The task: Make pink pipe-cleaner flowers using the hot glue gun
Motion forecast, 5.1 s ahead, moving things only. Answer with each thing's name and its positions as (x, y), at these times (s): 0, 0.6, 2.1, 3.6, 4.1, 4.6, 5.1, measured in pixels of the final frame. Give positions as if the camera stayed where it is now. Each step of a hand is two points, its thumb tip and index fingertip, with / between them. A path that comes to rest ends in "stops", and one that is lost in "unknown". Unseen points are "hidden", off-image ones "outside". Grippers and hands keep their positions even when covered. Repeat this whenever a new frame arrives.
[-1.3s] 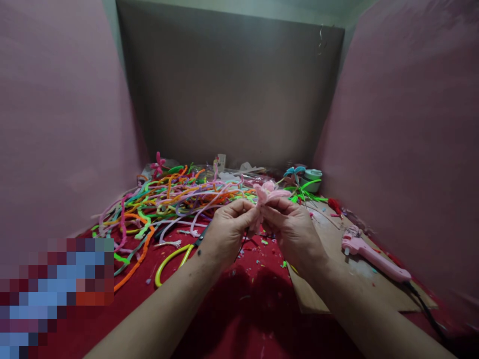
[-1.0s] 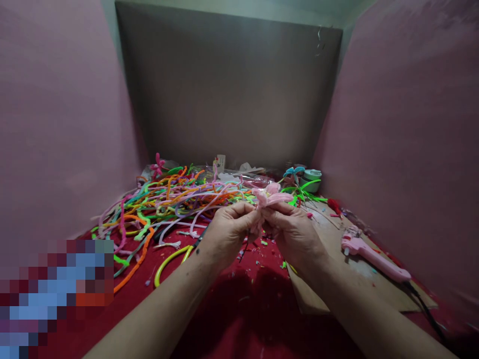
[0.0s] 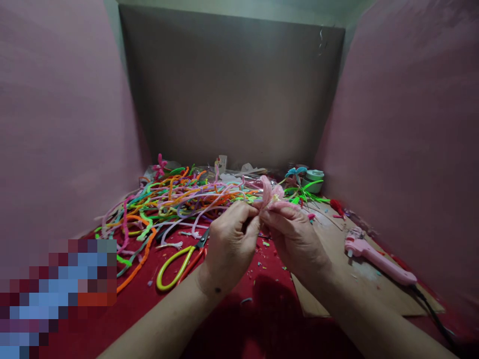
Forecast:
pink pipe-cleaner flower on wire stem: (268, 196) (270, 203) (249, 192) (267, 204) (262, 201) (248, 194) (217, 183)
pink hot glue gun: (370, 254) (370, 254) (370, 254) (370, 254) (364, 248) (352, 225) (292, 198)
pink pipe-cleaner petal: hidden hidden (310, 216) (295, 211) (293, 209) (272, 195) (238, 180)
left hand: (263, 218)/(267, 224) (272, 219)/(273, 243) (258, 205)/(260, 217) (272, 218)/(280, 233) (270, 216)/(274, 227) (258, 205)/(259, 213) (230, 191)/(230, 197)
right hand: (262, 215)/(268, 219) (272, 218)/(260, 222) (315, 220)/(308, 213) (276, 236)/(274, 255) (374, 258)/(365, 247) (342, 236)/(337, 232) (293, 201)/(283, 204)

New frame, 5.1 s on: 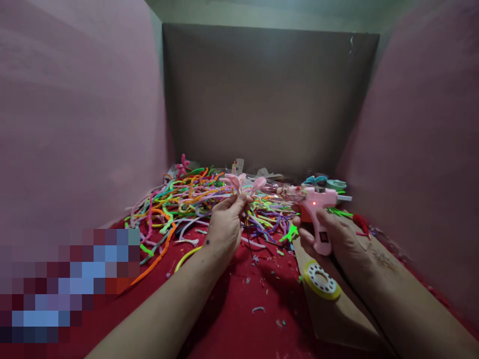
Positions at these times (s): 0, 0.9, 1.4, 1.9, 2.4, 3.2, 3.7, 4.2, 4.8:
pink pipe-cleaner flower on wire stem: (238, 185) (250, 196) (247, 194) (239, 192) (237, 191) (239, 193) stops
pink hot glue gun: (316, 206) (303, 222) (302, 217) (300, 212) (286, 213) (289, 224) stops
pink pipe-cleaner petal: (258, 183) (268, 195) (266, 194) (256, 192) (255, 195) stops
left hand: (250, 194)/(249, 199) (260, 204)/(259, 207) (258, 203)/(257, 206) (248, 201)/(248, 206) (247, 204)/(247, 208) (248, 204)/(251, 212) (248, 204)/(251, 215) stops
right hand: (316, 210)/(304, 212) (289, 237)/(284, 232) unknown

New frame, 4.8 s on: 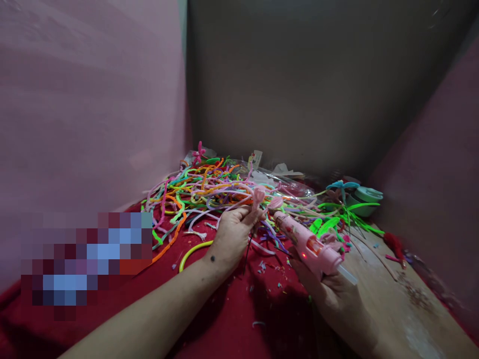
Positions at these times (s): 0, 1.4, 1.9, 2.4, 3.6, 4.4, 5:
pink pipe-cleaner flower on wire stem: (257, 197) (258, 198) (250, 192) (255, 193) (273, 206) (283, 214) (282, 214)
pink hot glue gun: (314, 248) (310, 250) (330, 256) (423, 309) (455, 330) stops
pink pipe-cleaner petal: (275, 202) (275, 203) (273, 198) (279, 200) (305, 219) (307, 227) (307, 224)
left hand: (266, 209)/(267, 223) (264, 210)/(265, 224) (260, 207)/(262, 213) (266, 208)/(265, 213) (286, 229)/(286, 236) (290, 238)/(291, 252) (290, 233)/(295, 250)
right hand: (297, 263)/(293, 266) (296, 268)/(292, 261) (319, 279)/(320, 261) (422, 317)/(423, 309) (303, 228)/(300, 225) (314, 222)/(313, 229) (292, 242)/(293, 242)

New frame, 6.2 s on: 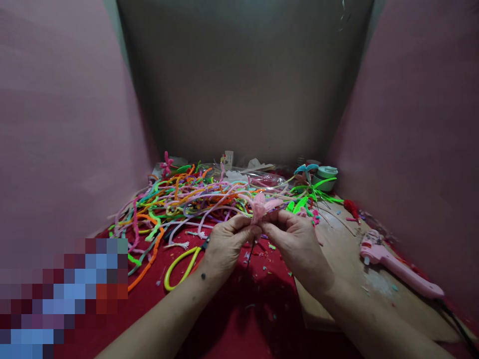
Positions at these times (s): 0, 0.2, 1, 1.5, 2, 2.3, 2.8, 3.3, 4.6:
pink pipe-cleaner flower on wire stem: (258, 207) (258, 210) (266, 216) (267, 219) (273, 218) (273, 215) (264, 212) (267, 214) (270, 212)
pink pipe-cleaner petal: (272, 204) (273, 207) (281, 216) (282, 214) (287, 213) (287, 215) hidden hidden hidden
left hand: (263, 230)/(261, 235) (264, 232)/(258, 239) (263, 233)/(271, 237) (258, 238)/(267, 236) (264, 233)/(273, 215) (264, 232)/(264, 217) (255, 237)/(263, 216) (259, 233)/(269, 232) (262, 238)/(265, 239)
right hand: (262, 225)/(257, 227) (263, 226)/(259, 228) (262, 228)/(268, 244) (264, 230)/(270, 246) (268, 230)/(271, 244) (267, 229)/(270, 251) (262, 227)/(250, 227) (266, 227)/(262, 246) (267, 223)/(258, 222)

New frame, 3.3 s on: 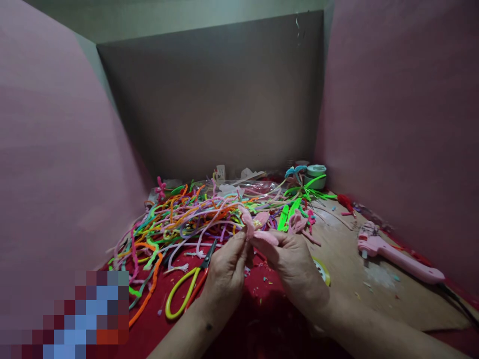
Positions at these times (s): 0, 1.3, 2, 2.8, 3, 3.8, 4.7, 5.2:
pink pipe-cleaner flower on wire stem: (254, 225) (258, 222) (234, 212) (233, 213) (230, 214) (249, 222) (238, 216) (239, 216)
pink hot glue gun: (388, 252) (388, 252) (388, 252) (388, 252) (388, 252) (388, 252) (379, 244) (381, 249)
pink pipe-cleaner petal: hidden hidden (296, 221) (301, 197) (288, 209) (275, 238) (266, 229) (266, 228)
left hand: (250, 245)/(260, 242) (255, 249)/(258, 250) (243, 230)/(243, 240) (243, 230)/(242, 240) (241, 231)/(245, 234) (256, 242)/(261, 251) (249, 234)/(253, 239) (251, 235)/(253, 237)
right hand: (254, 239)/(252, 259) (253, 235)/(247, 235) (306, 221)/(300, 221) (306, 196)/(304, 194) (297, 204)/(299, 201) (274, 242)/(272, 224) (384, 250)/(373, 235) (390, 257)/(380, 239)

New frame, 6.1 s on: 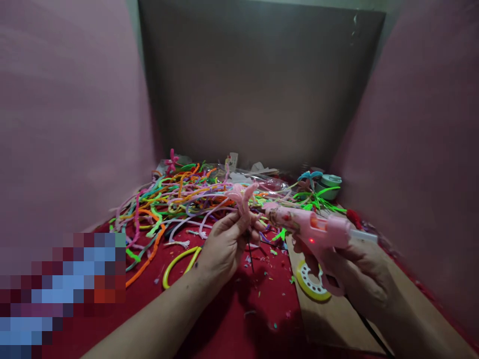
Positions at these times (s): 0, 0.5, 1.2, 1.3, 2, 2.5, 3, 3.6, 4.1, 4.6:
pink pipe-cleaner flower on wire stem: (243, 197) (233, 193) (237, 196) (237, 196) (238, 196) (238, 195) (238, 195) (230, 194) (238, 195) (240, 195)
pink hot glue gun: (316, 231) (299, 228) (299, 229) (300, 230) (301, 230) (302, 231) (303, 231) (332, 244) (393, 285) hidden
pink pipe-cleaner petal: (269, 206) (255, 201) (257, 206) (258, 206) (257, 206) (257, 205) (257, 205) (251, 201) (261, 204) (267, 205)
left hand: (252, 213)/(256, 219) (243, 209)/(245, 215) (248, 212)/(249, 216) (248, 212)/(249, 216) (249, 212)/(250, 216) (249, 211)/(251, 216) (248, 211)/(250, 215) (241, 207)/(244, 210) (246, 210)/(248, 209) (250, 213)/(251, 215)
right hand: (319, 251)/(312, 263) (295, 246)/(288, 243) (297, 242)/(284, 246) (298, 243)/(285, 246) (299, 243)/(285, 243) (301, 245)/(288, 241) (301, 244)/(288, 240) (330, 264)/(323, 242) (399, 296)/(393, 279) unknown

